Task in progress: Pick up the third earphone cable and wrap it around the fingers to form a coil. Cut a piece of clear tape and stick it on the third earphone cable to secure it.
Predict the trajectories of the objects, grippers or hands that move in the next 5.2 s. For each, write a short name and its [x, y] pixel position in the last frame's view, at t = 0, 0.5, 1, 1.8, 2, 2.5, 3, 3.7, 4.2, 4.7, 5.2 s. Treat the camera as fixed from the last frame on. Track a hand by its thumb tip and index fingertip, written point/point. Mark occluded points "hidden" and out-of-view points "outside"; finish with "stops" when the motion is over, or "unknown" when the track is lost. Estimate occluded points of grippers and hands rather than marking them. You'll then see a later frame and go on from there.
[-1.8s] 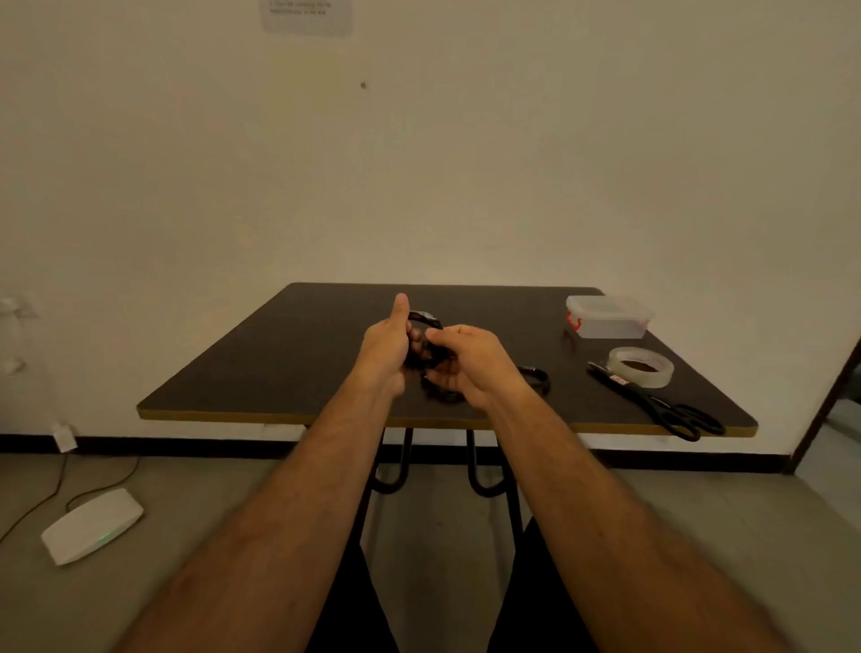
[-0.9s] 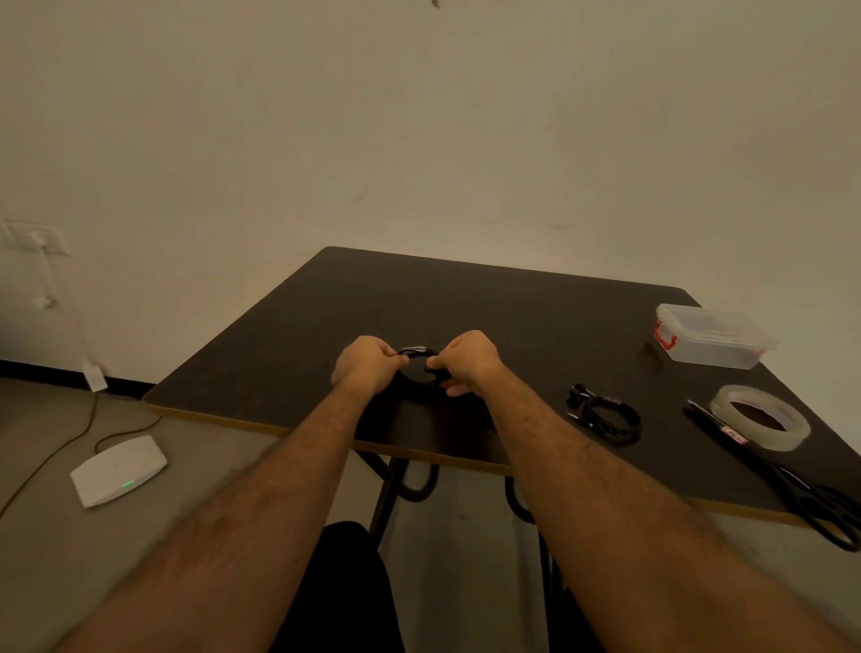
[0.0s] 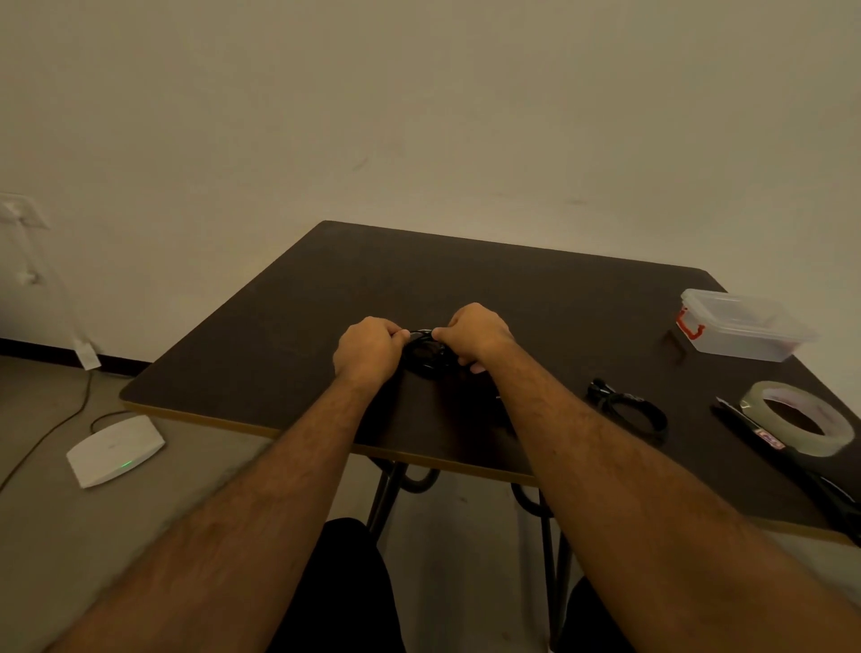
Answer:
black scissors: [799, 467] [799, 467] [799, 467] [799, 467] [799, 467] [802, 484] outside [767, 398] [771, 387] [771, 391] [780, 393]
roll of clear tape: [796, 417] [796, 417] [796, 417] [796, 417] [796, 417] [796, 417] [796, 417] [788, 415] [798, 413] [796, 416] [816, 427]
piece of clear tape: hidden hidden hidden hidden hidden hidden hidden hidden hidden [733, 411] [754, 438]
left hand: [403, 327]/[402, 332] [407, 314]/[403, 311] [481, 307]/[475, 302] [746, 394]/[734, 373] [750, 400]/[741, 385] [748, 411]/[743, 407] [744, 409]/[748, 412] [739, 405]/[731, 404] [716, 401]/[708, 404] [704, 405]/[697, 405] [731, 434]/[721, 440]
right hand: [434, 330]/[447, 340] [463, 311]/[465, 323] [521, 311]/[522, 311] [860, 478]/[858, 458] [853, 510]/outside [856, 509]/[855, 492] outside [809, 443]/[819, 402] [792, 429]/[818, 408] [805, 435]/[805, 418] [792, 429]/[821, 423]

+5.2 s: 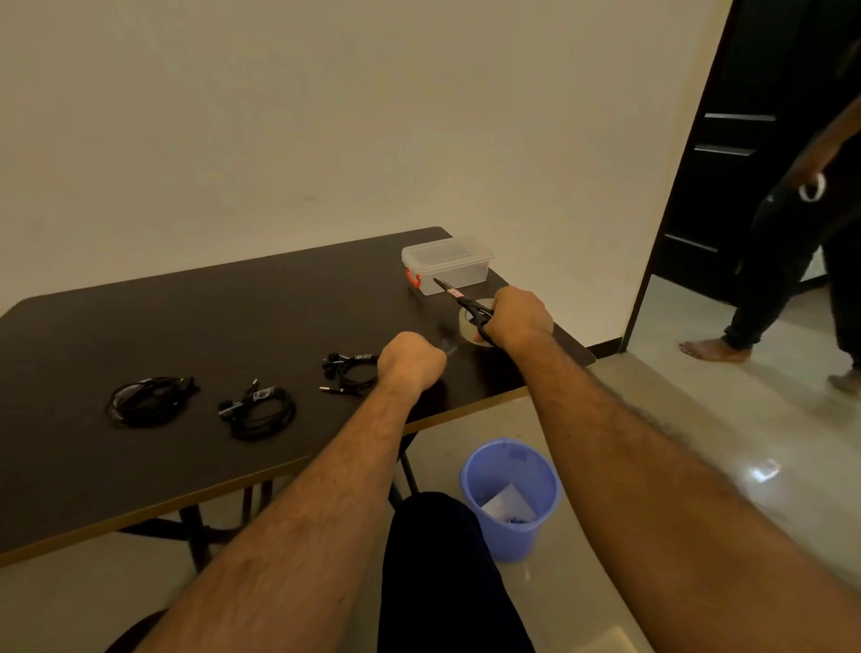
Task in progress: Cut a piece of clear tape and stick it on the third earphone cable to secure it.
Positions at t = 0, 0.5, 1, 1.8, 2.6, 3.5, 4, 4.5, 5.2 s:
black scissors: [471, 306] [478, 301] [511, 376] [481, 377] [492, 378] [476, 351] [480, 352] [531, 356] [531, 356]
piece of clear tape: [451, 349] [447, 348] [457, 343] [453, 339] [438, 340] [413, 331] [415, 327] [335, 318] [121, 335]
left hand: [434, 353]/[433, 361] [436, 364]/[438, 367] [450, 356]/[458, 361] [443, 350]/[449, 356] [428, 346]/[433, 356] [412, 335]/[411, 340] [406, 329]/[411, 334] [328, 322]/[335, 327] [20, 394]/[26, 391]
right hand: [476, 330]/[494, 317] [482, 321]/[500, 319] [525, 372]/[509, 409] [492, 361]/[477, 410] [483, 389]/[506, 409] [511, 365]/[518, 352] [513, 382]/[515, 343] [356, 299]/[348, 325] [142, 316]/[152, 331]

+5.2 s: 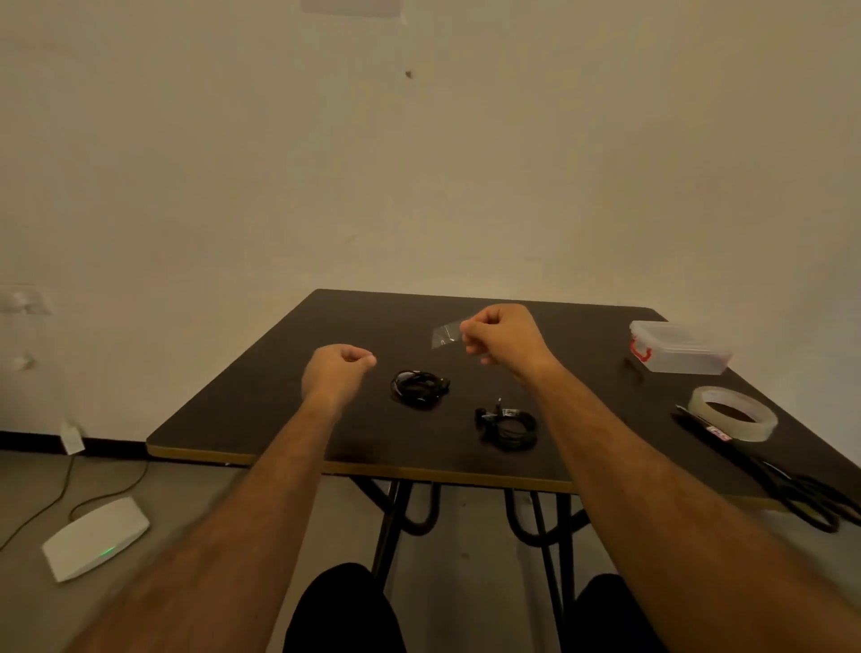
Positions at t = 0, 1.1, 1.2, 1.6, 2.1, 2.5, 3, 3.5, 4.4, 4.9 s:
coiled black earphone cable: [420, 388] [422, 391] [422, 392] [429, 376] [476, 347] [542, 310] [617, 256] [658, 239] [664, 240] [656, 248]
piece of clear tape: [448, 334] [449, 337] [444, 336] [436, 342] [476, 306] [543, 267] [620, 206] [657, 195] hidden hidden
left hand: [372, 356]/[372, 355] [416, 380]/[415, 380] [418, 378]/[416, 378] [430, 357]/[426, 359] [467, 329]/[462, 345] [532, 268]/[534, 303] [586, 209]/[593, 244] [623, 190]/[625, 225] [631, 180]/[632, 220] [630, 193]/[632, 237]
right hand: [466, 325]/[467, 337] [448, 347]/[459, 334] [440, 352]/[454, 334] [429, 367]/[439, 340] [474, 330]/[487, 300] [534, 282]/[555, 243] [627, 199]/[645, 180] [668, 195]/[689, 200] [653, 189]/[673, 173] [652, 196]/[668, 201]

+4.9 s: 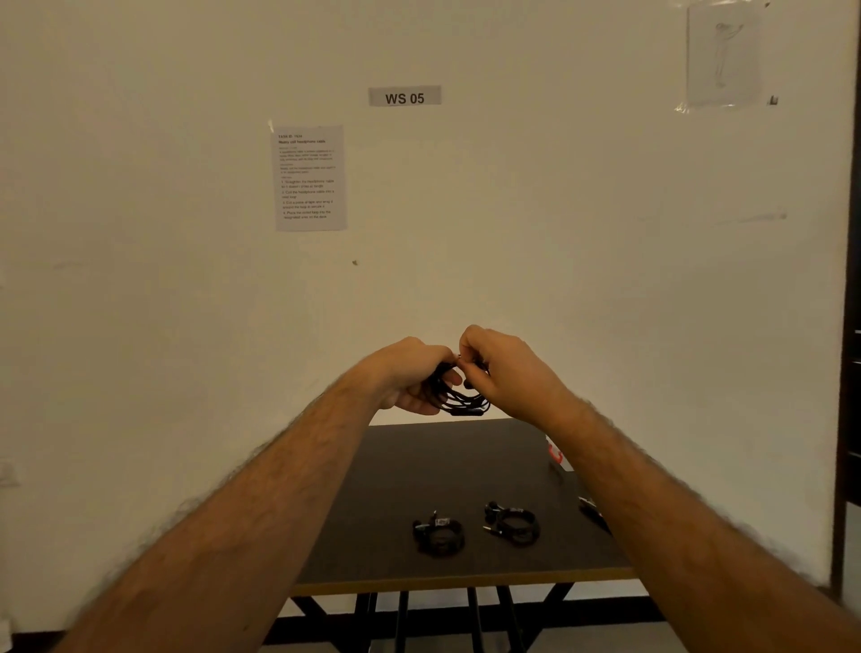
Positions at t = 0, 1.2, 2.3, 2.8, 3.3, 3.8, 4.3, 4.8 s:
coiled black earphone cable: [457, 390] [463, 406] [465, 411] [453, 408] [451, 413] [445, 418] [445, 422] [456, 425]
left hand: [452, 358]/[459, 382] [468, 376]/[459, 402] [472, 375]/[474, 378] [454, 380]/[450, 395] [441, 385]/[447, 397] [441, 390]/[448, 400] [445, 389]/[447, 403] [460, 389]/[462, 402]
right hand: [462, 359]/[467, 363] [474, 363]/[474, 379] [471, 391]/[459, 410] [458, 380]/[452, 367] [466, 406]/[455, 373] [448, 417]/[450, 391] [462, 394]/[455, 404] [474, 391]/[474, 404]

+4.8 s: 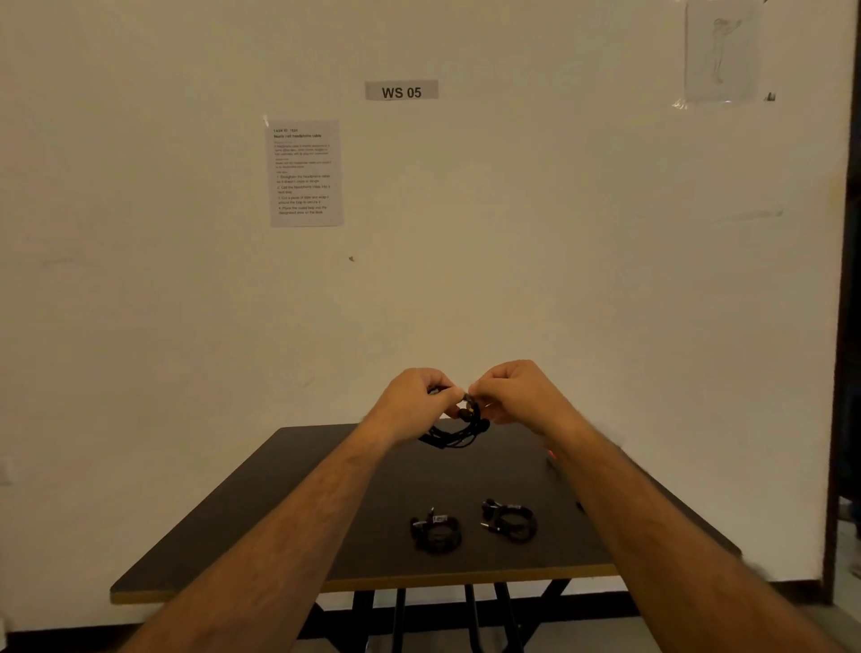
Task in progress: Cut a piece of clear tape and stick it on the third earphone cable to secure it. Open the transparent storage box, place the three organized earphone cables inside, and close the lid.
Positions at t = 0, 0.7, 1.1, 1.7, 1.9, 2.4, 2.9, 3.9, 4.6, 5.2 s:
coiled black earphone cable: [453, 421] [452, 422] [451, 433] [437, 472] [430, 486] [414, 481] [419, 488] hidden hidden hidden
transparent storage box with red latches: [590, 446] [590, 446] [590, 446] [590, 446] [590, 446] [590, 446] [590, 446] [590, 446] [539, 455] [469, 467]
transparent box lid: [577, 432] [577, 432] [577, 432] [577, 432] [577, 432] [577, 432] [577, 432] [577, 432] [536, 438] [467, 451]
left hand: [457, 385]/[460, 399] [457, 382]/[460, 396] [449, 396]/[453, 407] [430, 441]/[435, 447] [421, 456]/[429, 460] [403, 462]/[411, 465] [406, 470]/[408, 476] [532, 430]/[526, 430] [508, 443]/[505, 445] [437, 461]/[433, 463]
right hand: [471, 387]/[472, 400] [458, 385]/[457, 387] [455, 407]/[449, 413] [438, 446]/[433, 454] [434, 459]/[431, 466] [433, 471]/[434, 463] [435, 477]/[435, 465] [590, 413]/[599, 409] [563, 442]/[573, 445] [492, 457]/[504, 460]

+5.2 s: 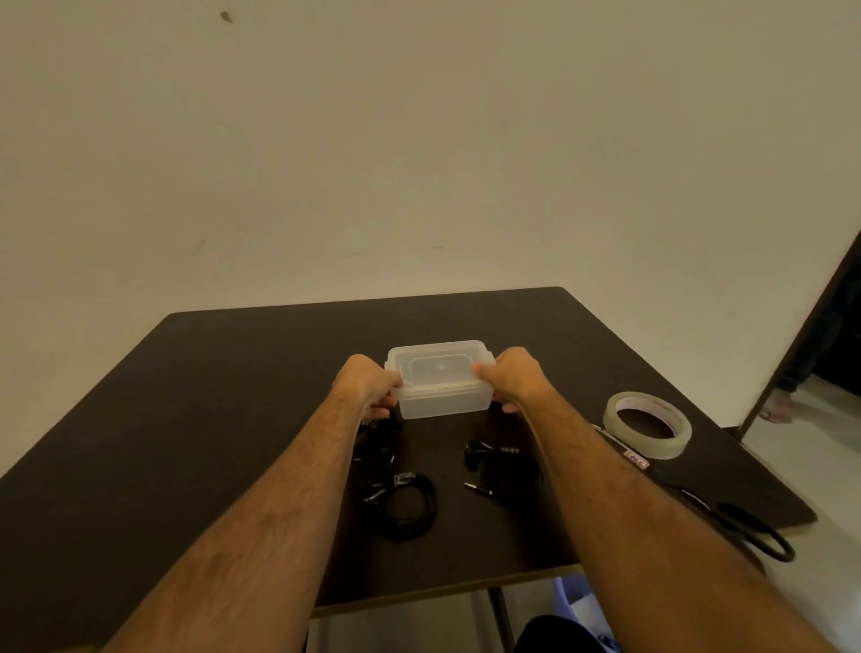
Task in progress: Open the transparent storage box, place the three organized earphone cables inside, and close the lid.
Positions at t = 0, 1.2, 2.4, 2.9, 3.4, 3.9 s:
transparent box lid: [440, 365] [435, 337] [552, 367] stops
coiled black earphone cable: [503, 473] [503, 473] [503, 473] [504, 471] [464, 380] [446, 350]
left hand: [396, 381]/[390, 380] [390, 364]/[379, 354] [427, 407]/[428, 398] [496, 454]/[495, 441] [445, 356]/[447, 359] [430, 338]/[425, 341]
right hand: [475, 369]/[489, 371] [486, 340]/[490, 339] [529, 398]/[537, 396] [516, 445]/[516, 448] [477, 366]/[478, 351] [458, 341]/[459, 339]

